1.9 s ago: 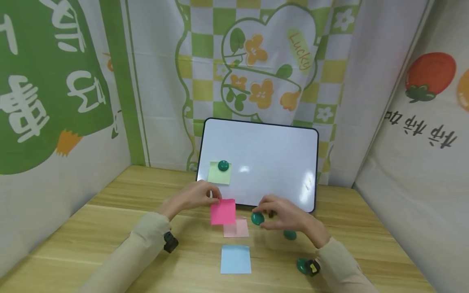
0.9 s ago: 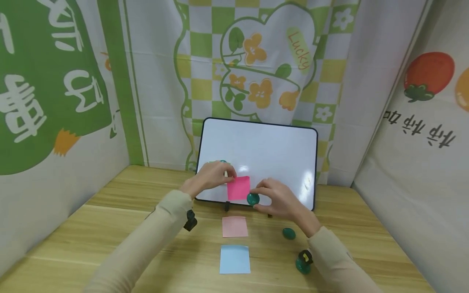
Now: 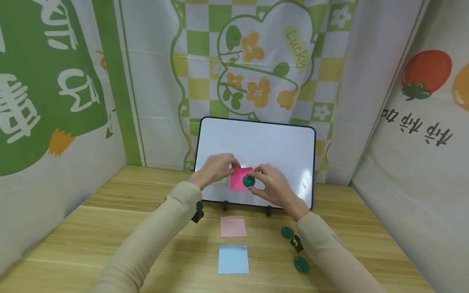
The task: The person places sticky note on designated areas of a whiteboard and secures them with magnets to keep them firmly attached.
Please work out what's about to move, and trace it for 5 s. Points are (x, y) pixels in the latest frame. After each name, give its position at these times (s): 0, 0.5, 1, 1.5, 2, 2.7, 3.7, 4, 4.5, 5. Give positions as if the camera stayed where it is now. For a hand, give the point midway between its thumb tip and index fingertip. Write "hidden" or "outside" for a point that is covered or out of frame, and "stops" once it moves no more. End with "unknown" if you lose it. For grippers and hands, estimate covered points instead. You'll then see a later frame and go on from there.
round green magnet: (248, 181) (247, 175) (246, 170) (246, 169) (245, 168) hidden (245, 167) stops
left hand: (232, 169) (233, 166) (232, 165) (232, 164) (234, 163) (234, 162) (231, 163) (229, 167) (226, 176) (224, 187)
right hand: (242, 182) (240, 176) (239, 171) stops

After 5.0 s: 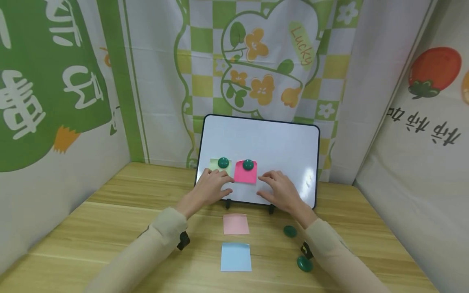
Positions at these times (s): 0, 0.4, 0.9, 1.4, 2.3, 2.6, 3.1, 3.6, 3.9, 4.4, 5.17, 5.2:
left hand: (227, 186) (226, 193) (225, 203) (228, 210) (227, 217) (226, 219) (226, 223) (226, 225) (226, 226) (226, 228) (224, 233) (224, 233)
right hand: (251, 184) (253, 190) (258, 200) (261, 207) (268, 215) (272, 219) (274, 229) (279, 237) (282, 244) (286, 248) (289, 254) (289, 254)

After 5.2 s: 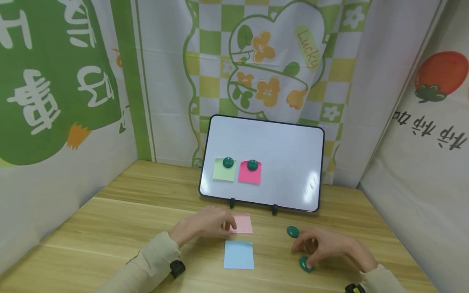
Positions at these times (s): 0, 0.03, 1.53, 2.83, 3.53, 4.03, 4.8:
light blue sticky note: (239, 256) (239, 256) (239, 256) (237, 254) (240, 248) (243, 243) (250, 232)
round green magnet: (306, 264) (306, 264) (302, 261) (299, 255) (295, 245) (295, 240) (292, 233)
left hand: (228, 231) (228, 231) (228, 236) (225, 238) (227, 232) (230, 226) (237, 217)
right hand: (292, 253) (292, 253) (293, 257) (290, 251) (285, 242) (286, 238) (283, 231)

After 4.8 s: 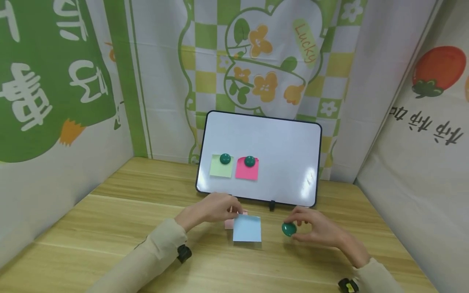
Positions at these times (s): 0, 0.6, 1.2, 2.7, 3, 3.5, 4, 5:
light blue sticky note: (247, 229) (254, 217) (259, 206) (267, 192) (267, 187) (268, 182) (268, 178) (270, 175)
round green magnet: (289, 230) (286, 220) (283, 209) (275, 193) (273, 188) (275, 180) (275, 175) (277, 170)
left hand: (234, 214) (239, 204) (244, 194) (256, 179) (256, 174) (258, 170) (259, 167) (260, 163)
right hand: (280, 227) (278, 220) (276, 210) (268, 194) (266, 189) (268, 182) (268, 176) (270, 170)

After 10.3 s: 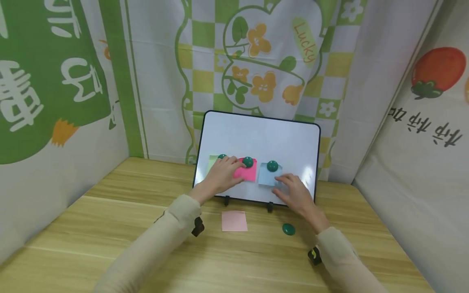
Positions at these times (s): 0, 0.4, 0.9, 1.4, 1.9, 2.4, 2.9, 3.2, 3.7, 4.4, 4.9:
left hand: (238, 173) (235, 175) (229, 178) (227, 183) (224, 186) (224, 189) (224, 191) (224, 193) (225, 197) (223, 200) (222, 206)
right hand: (266, 184) (267, 188) (269, 192) (271, 197) (272, 201) (272, 205) (271, 207) (271, 211) (273, 214) (274, 219) (275, 222)

